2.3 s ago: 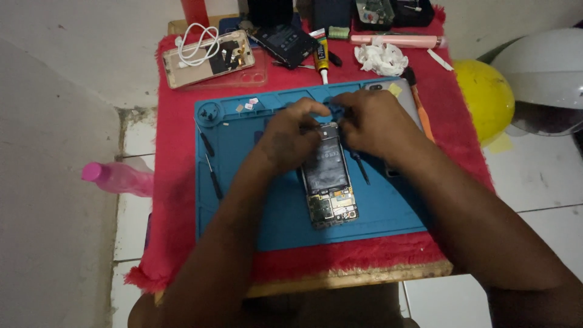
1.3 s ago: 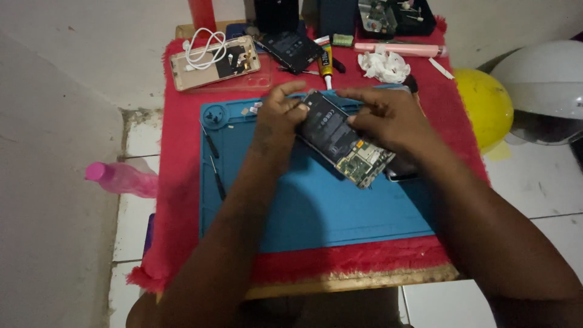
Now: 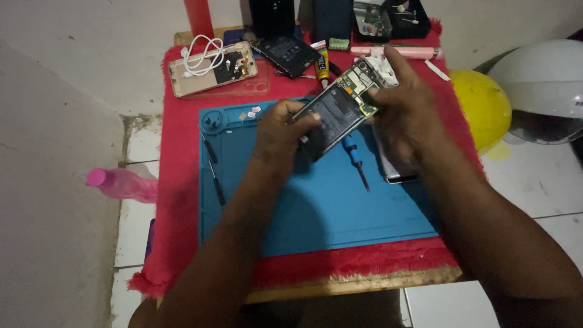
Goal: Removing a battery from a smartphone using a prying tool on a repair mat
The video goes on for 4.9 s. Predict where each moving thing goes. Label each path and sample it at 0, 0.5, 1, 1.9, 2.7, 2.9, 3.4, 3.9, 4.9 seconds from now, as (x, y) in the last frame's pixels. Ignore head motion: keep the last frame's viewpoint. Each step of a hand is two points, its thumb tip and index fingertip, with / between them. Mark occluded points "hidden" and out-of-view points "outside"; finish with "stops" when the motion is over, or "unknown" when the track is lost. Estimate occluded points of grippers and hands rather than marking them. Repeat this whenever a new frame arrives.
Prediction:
opened smartphone with exposed battery: (335, 109) (340, 143) (328, 130) stops
left hand: (318, 114)/(313, 112) (341, 141)/(339, 125) (332, 130)/(327, 111) stops
right hand: (371, 93)/(387, 47) (352, 113)/(358, 53) (341, 115)/(337, 105) (336, 118)/(332, 109) (335, 119)/(330, 110) (335, 117)/(332, 109) (330, 121)/(330, 111) (327, 120)/(324, 106) (334, 120)/(334, 104)

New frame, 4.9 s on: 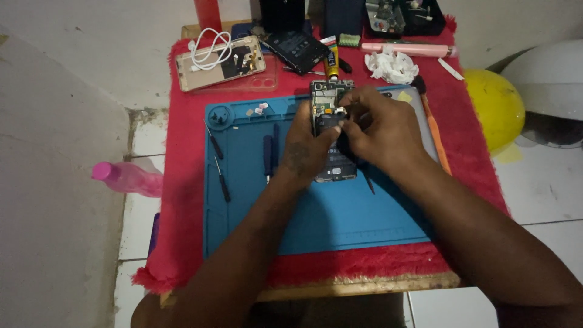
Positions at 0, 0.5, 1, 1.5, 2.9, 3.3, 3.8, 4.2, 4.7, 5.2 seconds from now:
opened smartphone with exposed battery: (333, 130) (332, 130) (328, 129) (330, 129) (317, 126) (322, 128) (339, 128) (341, 128) (342, 129) (345, 132)
small metal piece: (341, 110) (344, 111) (352, 109) hidden hidden hidden hidden hidden hidden hidden
left hand: (340, 125)/(333, 108) (339, 126)/(331, 108) (334, 124)/(317, 98) (337, 126)/(311, 93) (323, 125)/(292, 90) (330, 126)/(303, 92) (343, 134)/(327, 102) (347, 129)/(332, 105) (349, 126)/(326, 103) (350, 129)/(337, 105)
right hand: (344, 119)/(344, 102) (353, 115)/(349, 105) (357, 113)/(351, 107) (354, 105)/(345, 93) (370, 124)/(362, 114) (361, 113)/(352, 100) (350, 104)/(349, 65) (350, 108)/(345, 70) (348, 109)/(337, 74) (352, 108)/(337, 73)

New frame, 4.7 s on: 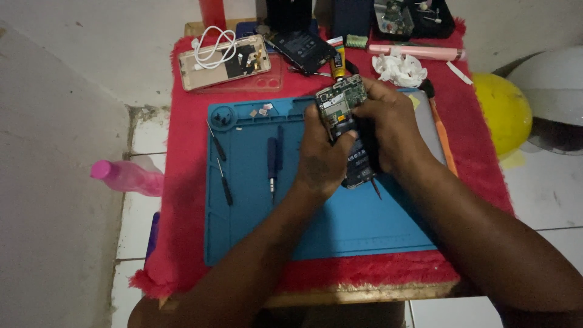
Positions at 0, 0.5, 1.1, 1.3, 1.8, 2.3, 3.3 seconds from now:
left hand: (355, 129)/(331, 104) (356, 131)/(343, 107) (358, 132)/(339, 103) (353, 131)/(336, 102) (355, 131)/(336, 100) (355, 130)/(336, 100) (345, 124)/(316, 86)
right hand: (355, 111)/(344, 74) (358, 110)/(343, 74) (367, 110)/(347, 69) (365, 104)/(356, 62) (348, 116)/(351, 63) (351, 118)/(352, 62) (336, 118)/(347, 66)

